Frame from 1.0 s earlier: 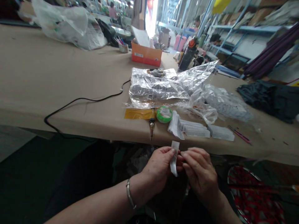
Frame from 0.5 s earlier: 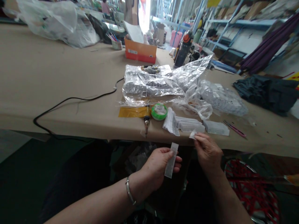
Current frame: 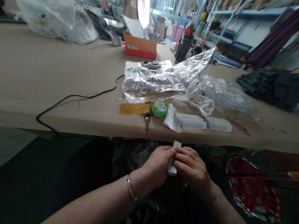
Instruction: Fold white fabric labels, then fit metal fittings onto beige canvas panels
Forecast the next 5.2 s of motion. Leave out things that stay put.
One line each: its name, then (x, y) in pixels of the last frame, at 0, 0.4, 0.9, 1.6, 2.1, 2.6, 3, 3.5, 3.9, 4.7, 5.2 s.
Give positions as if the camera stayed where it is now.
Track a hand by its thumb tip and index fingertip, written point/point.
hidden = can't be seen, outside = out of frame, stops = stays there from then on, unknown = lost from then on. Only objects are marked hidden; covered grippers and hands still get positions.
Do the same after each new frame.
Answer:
white fabric label bunch: (174, 157) (172, 161) (172, 161) (164, 159) (164, 174) (162, 180) (157, 176) (153, 173) (149, 154) (146, 140) (146, 138)
white fabric label: hidden (216, 125) (189, 150) (163, 161) hidden hidden hidden hidden hidden hidden hidden
left hand: (181, 149)/(182, 152) (178, 151)/(179, 154) (177, 151)/(180, 155) (169, 151)/(169, 154) (170, 164)/(174, 173) (172, 171)/(170, 187) (167, 166)/(169, 174) (161, 161)/(163, 169) (154, 156)/(155, 164) (143, 138)/(147, 143) (143, 135)/(147, 141)
right hand: (176, 166)/(170, 166) (209, 138)/(213, 128) (192, 159)/(189, 157) (169, 173)/(164, 173) (176, 171)/(171, 152) (169, 175)/(161, 159) (163, 171)/(161, 154) (162, 159)/(162, 158) (151, 151)/(153, 154) (149, 138)/(149, 141) (149, 136)/(149, 138)

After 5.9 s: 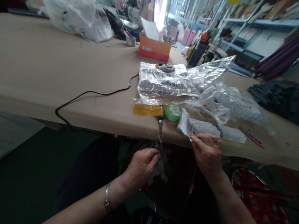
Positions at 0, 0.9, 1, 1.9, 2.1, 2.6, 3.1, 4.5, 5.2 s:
white fabric label bunch: (189, 133) (176, 165) (178, 166) (182, 166) (178, 166) (178, 169) (177, 167) (179, 187) (173, 180)
white fabric label: hidden (205, 134) (207, 136) (182, 167) hidden hidden hidden hidden hidden
white fabric label: hidden hidden hidden hidden hidden (235, 140) (176, 168) hidden hidden
left hand: (161, 155)/(163, 156) (185, 158)/(186, 159) (185, 159)/(186, 161) (187, 157)/(189, 160) (183, 155)/(187, 160) (183, 156)/(187, 162) (185, 156)/(182, 161) (190, 176)/(190, 191) (186, 168)/(186, 178)
right hand: (194, 141)/(190, 136) (203, 144)/(202, 137) (206, 143)/(204, 140) (186, 176)/(179, 172) (209, 152)/(219, 138) (233, 150)/(232, 148) (181, 179)/(175, 180) (186, 183)/(175, 167) (181, 174)/(177, 159)

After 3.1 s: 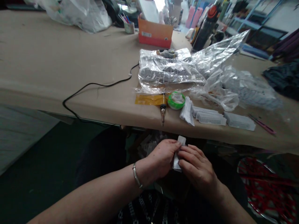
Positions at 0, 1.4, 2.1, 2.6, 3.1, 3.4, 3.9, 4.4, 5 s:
white fabric label bunch: (179, 153) (181, 170) (175, 165) (172, 162) (166, 143) (162, 138) (161, 133) (162, 131) (162, 129)
left hand: (187, 143)/(184, 147) (192, 161)/(191, 174) (188, 154)/(188, 163) (183, 149)/(183, 159) (172, 142)/(171, 154) (167, 137)/(166, 148) (165, 134)/(165, 145) (161, 131)/(164, 135) (160, 128)/(164, 133)
right hand: (183, 164)/(178, 164) (188, 167)/(177, 153) (183, 159)/(179, 146) (182, 152)/(182, 136) (169, 142)/(169, 142) (164, 136)/(165, 139) (162, 133)/(164, 135) (164, 131)/(165, 132) (164, 128)/(165, 131)

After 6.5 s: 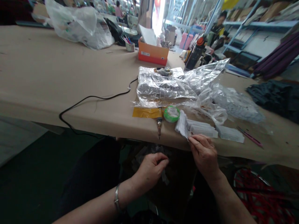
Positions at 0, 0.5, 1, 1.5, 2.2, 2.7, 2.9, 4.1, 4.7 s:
white fabric label bunch: (186, 133) (179, 154) (175, 165) (177, 165) (176, 169) (174, 168) (172, 166) (175, 186) (171, 180)
white fabric label: hidden hidden (205, 137) (177, 167) hidden hidden hidden hidden hidden
white fabric label: hidden hidden hidden hidden (230, 137) (176, 167) hidden hidden hidden
left hand: (167, 161)/(170, 165) (187, 152)/(188, 155) (181, 157)/(183, 161) (185, 159)/(187, 162) (182, 158)/(185, 164) (183, 157)/(182, 163) (179, 156)/(177, 162) (187, 177)/(186, 190) (185, 177)/(183, 181)
right hand: (191, 142)/(188, 138) (187, 164)/(185, 155) (207, 145)/(203, 142) (180, 176)/(174, 176) (229, 149)/(226, 146) (180, 182)/(176, 183) (177, 182)/(172, 183) (184, 184)/(175, 169) (177, 174)/(173, 158)

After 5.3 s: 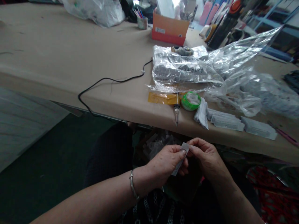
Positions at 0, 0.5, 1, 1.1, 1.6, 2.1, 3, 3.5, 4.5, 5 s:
white fabric label bunch: (181, 158) (175, 135) (176, 131) (176, 131) (176, 128) hidden hidden hidden hidden hidden
white fabric label bunch: hidden hidden hidden hidden hidden hidden (195, 151) (197, 155) (194, 156) (194, 157)
left hand: (191, 151)/(189, 160) (176, 137)/(180, 139) (174, 129)/(176, 135) (175, 129)/(177, 134) (174, 126)/(176, 133) (169, 137)/(171, 134) (202, 142)/(205, 145) (204, 147)/(207, 151) (202, 146)/(203, 150) (201, 147)/(204, 152)
right hand: (188, 146)/(189, 150) (178, 134)/(179, 136) (179, 130)/(179, 133) (179, 130)/(179, 132) (179, 127)/(179, 130) (204, 132)/(207, 121) (214, 137)/(223, 125) (225, 144)/(221, 141) (233, 143)/(248, 131) (261, 146)/(259, 143)

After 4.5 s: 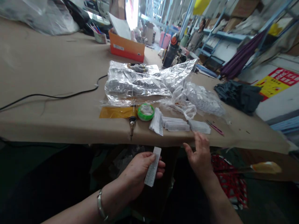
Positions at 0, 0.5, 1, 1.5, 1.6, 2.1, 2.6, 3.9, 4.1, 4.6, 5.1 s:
white fabric label bunch: (153, 167) (153, 168) (150, 168) (149, 168) (150, 167) (152, 189) (150, 187) (136, 178) (136, 170) (133, 154) (130, 147)
white fabric label: hidden (201, 134) (150, 169) hidden hidden hidden hidden hidden hidden hidden hidden
left hand: (159, 155)/(161, 159) (158, 156)/(161, 161) (157, 157)/(156, 161) (155, 156)/(155, 162) (157, 157)/(155, 163) (161, 173)/(166, 181) (159, 174)/(159, 188) (145, 162)/(146, 174) (142, 160)/(143, 172) (133, 156)/(139, 159) (128, 145)/(131, 150)
right hand: (183, 146)/(191, 133) (200, 143)/(198, 141) (155, 177)/(148, 177) (154, 181)/(148, 180) (154, 182)/(147, 181) (162, 187)/(150, 171) (157, 181)/(149, 164) (147, 164)/(146, 153) (143, 161)/(144, 160) (134, 153)/(136, 155) (132, 146)/(134, 148)

